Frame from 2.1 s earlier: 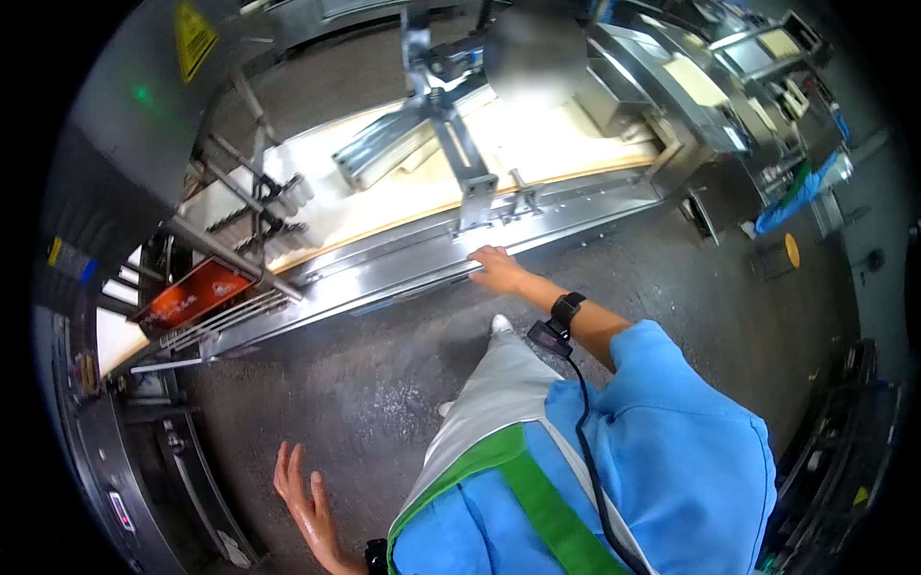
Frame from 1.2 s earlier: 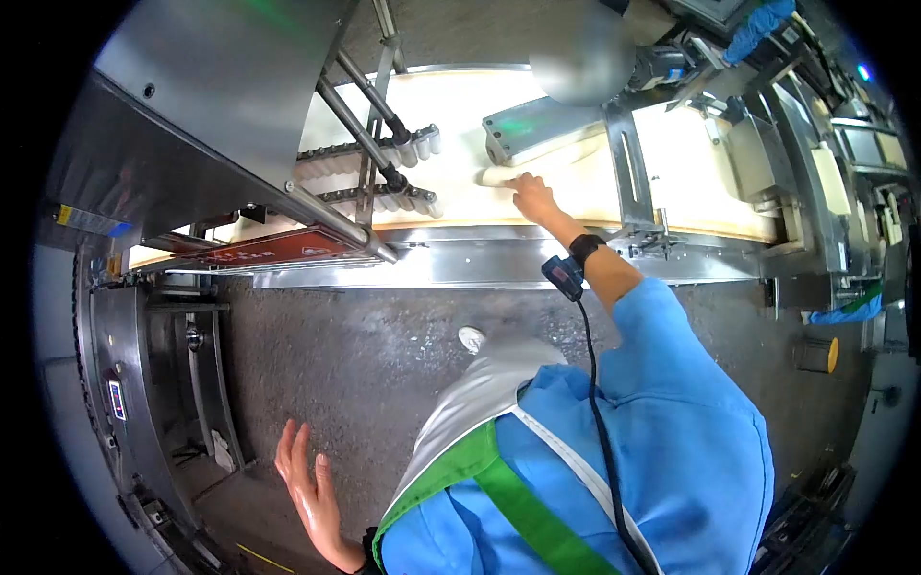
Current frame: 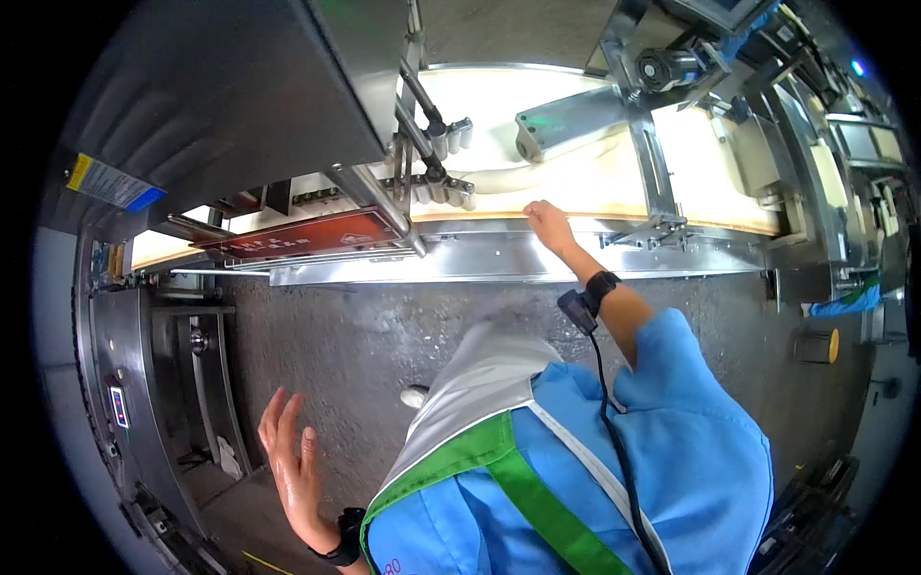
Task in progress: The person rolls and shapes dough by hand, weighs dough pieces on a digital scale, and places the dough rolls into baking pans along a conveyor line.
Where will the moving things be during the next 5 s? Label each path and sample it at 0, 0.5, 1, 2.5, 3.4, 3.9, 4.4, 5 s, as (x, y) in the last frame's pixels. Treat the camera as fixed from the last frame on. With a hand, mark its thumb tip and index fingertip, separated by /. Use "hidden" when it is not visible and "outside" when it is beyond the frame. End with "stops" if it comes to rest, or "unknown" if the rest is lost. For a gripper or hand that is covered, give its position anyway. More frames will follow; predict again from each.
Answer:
long white dough roll: (489, 181) hidden hidden hidden (216, 218) (207, 221) (202, 223) (178, 229)
left hand: (317, 429)/(297, 401) (229, 476)/(217, 457) (191, 467)/(183, 450) (108, 327)/(109, 317) (107, 278)/(110, 269) (113, 269)/(116, 260) (116, 272)/(119, 263) (124, 275)/(126, 264)
right hand: (530, 212)/(528, 212) (412, 306)/(414, 297) (329, 342)/(333, 333) (197, 296)/(201, 286) (215, 248)/(222, 230) (218, 242)/(221, 223) (215, 223)/(219, 211) (189, 226)/(188, 214)

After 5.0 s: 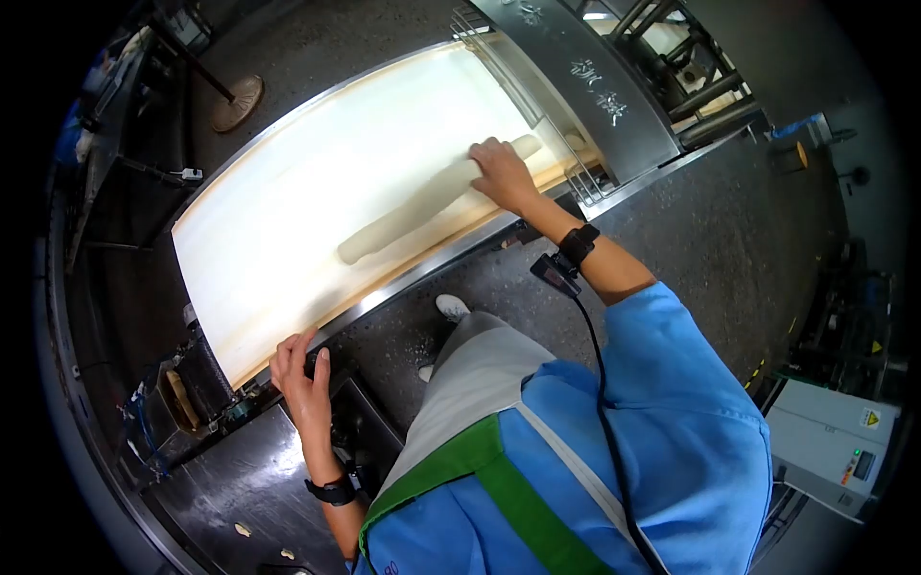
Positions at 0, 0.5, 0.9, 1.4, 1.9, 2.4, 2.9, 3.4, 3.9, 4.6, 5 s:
long white dough roll: (436, 198) (333, 298) (333, 325) (334, 365) (361, 368) (519, 347) (780, 319) (827, 269) (831, 234) (825, 145) (803, 108)
long white dough roll: hidden (566, 167) (566, 167) (498, 178) (470, 191) (683, 325) (827, 332) (846, 267) (842, 231) (828, 148) (811, 110)
left hand: (325, 354)/(312, 333) (349, 336)/(311, 302) (330, 358)/(306, 327) (334, 396)/(310, 371) (367, 400)/(346, 395) (518, 368)/(507, 353) (780, 327)/(780, 315) (830, 271)/(832, 270) (832, 200)/(833, 200) (810, 137)/(808, 135) (814, 137)/(811, 136)
right hand: (482, 177)/(477, 158) (357, 292)/(339, 272) (437, 241)/(408, 215) (538, 165)/(535, 146) (510, 167)/(509, 156) (607, 307)/(617, 289) (779, 344)/(789, 319) (825, 279)/(828, 278) (835, 238)/(836, 239) (830, 147)/(830, 147) (804, 111)/(803, 105)

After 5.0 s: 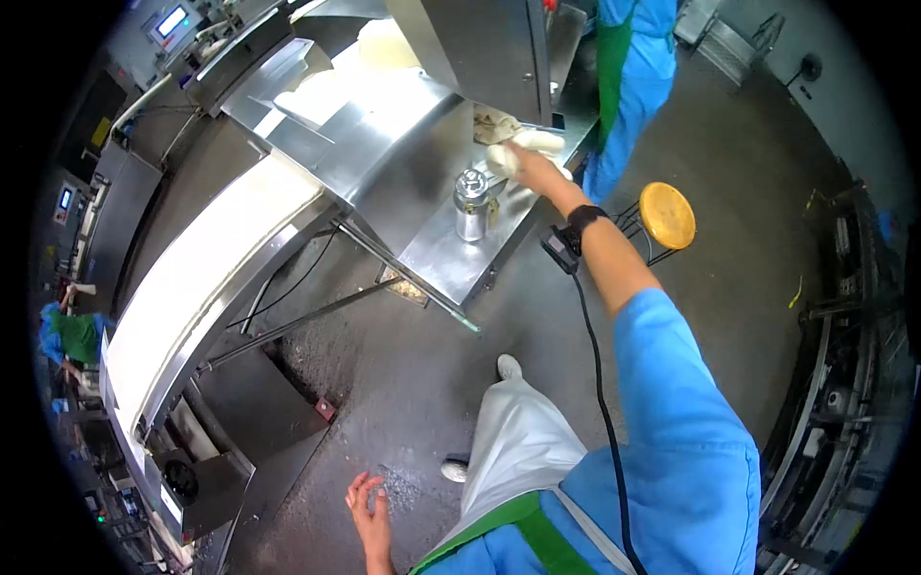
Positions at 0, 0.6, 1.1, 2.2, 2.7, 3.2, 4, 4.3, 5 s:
left hand: (383, 495)/(380, 485) outside outside unknown
right hand: (517, 172)/(504, 145) (473, 394)/(476, 396) (277, 560)/(280, 559) outside outside unknown

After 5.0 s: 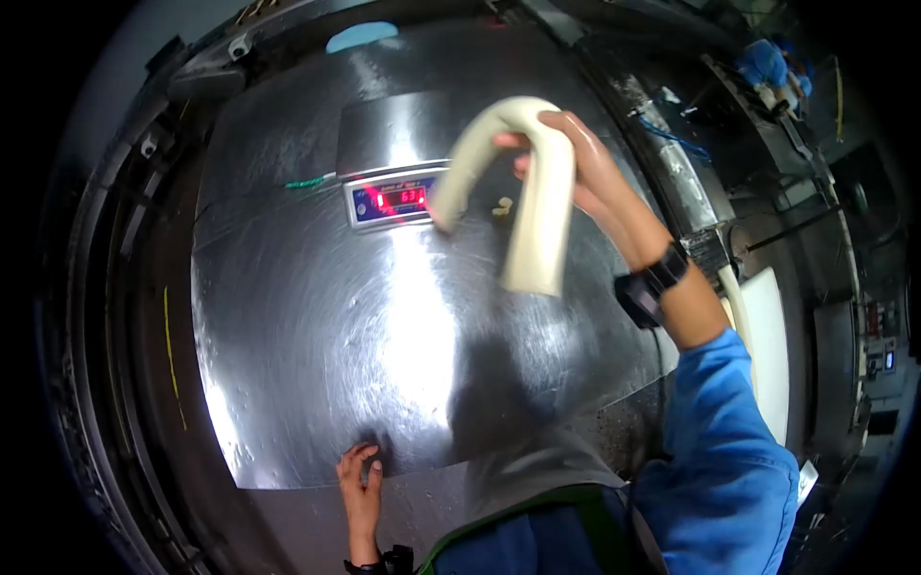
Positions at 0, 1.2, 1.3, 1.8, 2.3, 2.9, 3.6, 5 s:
long white dough roll: (521, 129) (536, 109) stops
long white dough roll: hidden (764, 411) (761, 400) (769, 313) (534, 83) (506, 57) stops
long white dough roll: (737, 305) (736, 276) (728, 260) stops
left hand: (378, 464)/(374, 451) (647, 375)/(642, 362) (660, 372)/(655, 361) (641, 400)/(636, 384) outside outside (105, 467)/(102, 460) (216, 32)/(221, 29)
right hand: (545, 117)/(516, 119) (730, 322)/(746, 306) (738, 349)/(756, 335) (794, 300)/(785, 291) (558, 91)/(550, 93) (255, 435)/(261, 436) (179, 344)/(185, 335) (273, 110)/(284, 105)

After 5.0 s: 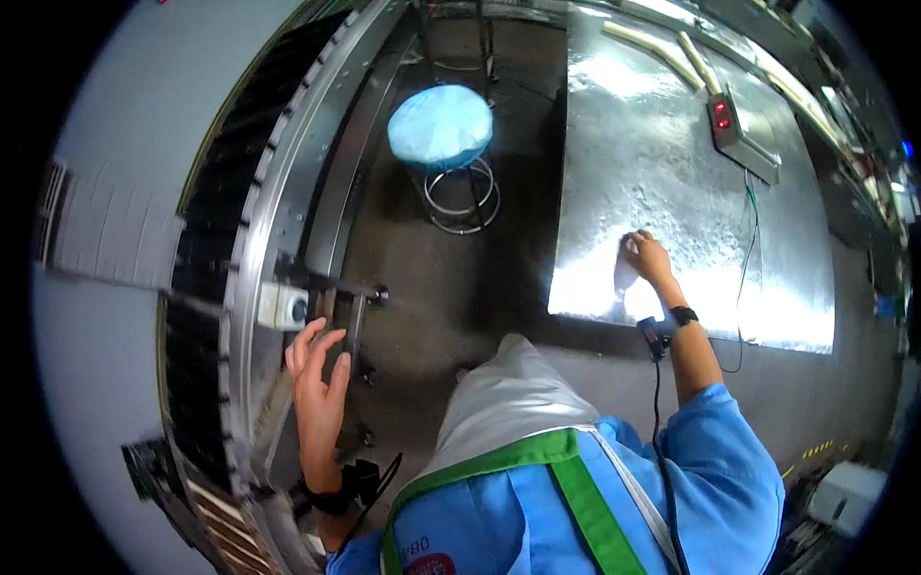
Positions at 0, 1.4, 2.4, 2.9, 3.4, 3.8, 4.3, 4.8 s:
long white dough roll: (699, 63) (699, 63) (699, 63) (699, 63) (699, 63) (702, 50) (662, 54) (665, 54)
long white dough roll: (655, 47) (655, 47) (666, 39) (673, 66) (668, 71) (676, 73) stops
long white dough roll: (760, 61) (760, 61) outside (668, 1) (668, 1) (668, 1) (668, 1) (650, 33)
left hand: (342, 356)/(338, 339) outside outside (638, 33)/(648, 32) (663, 40)/(671, 42) (683, 47)/(700, 39) (650, 36)/(660, 37) (651, 36)/(659, 37)
right hand: (629, 250)/(629, 232) (627, 176)/(651, 163) (662, 26)/(666, 32) (684, 84)/(690, 82) (703, 95)/(714, 102) (708, 65)/(715, 62) (681, 92)/(685, 93) (645, 107)/(657, 102)

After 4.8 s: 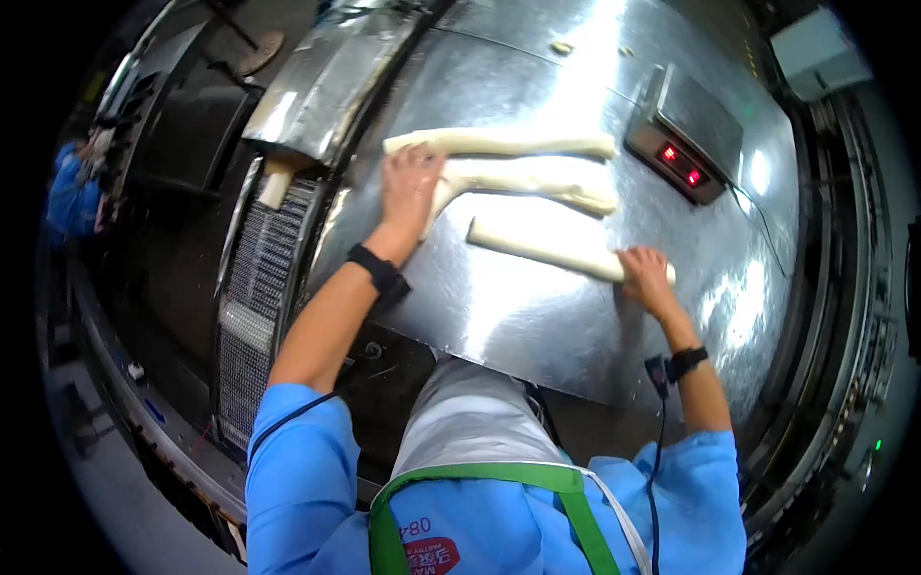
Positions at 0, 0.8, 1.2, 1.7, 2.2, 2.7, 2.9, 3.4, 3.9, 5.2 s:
long white dough roll: (518, 177) (456, 184) (325, 272) (131, 485) (211, 493) (221, 496) (195, 489) (178, 485) stops
long white dough roll: (501, 142) (501, 142) (501, 142) (501, 142) (501, 142) (501, 142) (501, 142) (501, 142) (410, 112) (95, 450)
long white dough roll: (564, 253) (427, 227) (317, 311) (145, 511) (239, 509) stops
long white dough roll: (275, 187) (259, 222) (190, 332) (187, 544) (258, 537) (268, 535) (266, 528) (232, 523) stops
long white dough roll: hidden hidden hidden hidden hidden hidden (242, 160) (242, 160) (232, 206) (154, 471)
left hand: (434, 170)/(440, 152) (278, 218)/(260, 205) (182, 303)/(197, 282) (179, 559)/(179, 547) (244, 527)/(253, 536) (255, 526)/(258, 526) (248, 514)/(249, 513) (179, 467)/(170, 466) (204, 252)/(191, 234) (154, 480)/(149, 479)
right hand: (628, 283)/(618, 255) (552, 250)/(544, 210) (438, 269)/(430, 243) (131, 493)/(123, 471) (210, 487)/(210, 484) (217, 485)/(217, 484) (191, 472)/(192, 475) (249, 210)/(236, 189) (443, 134)/(437, 96) (89, 428)/(93, 426)

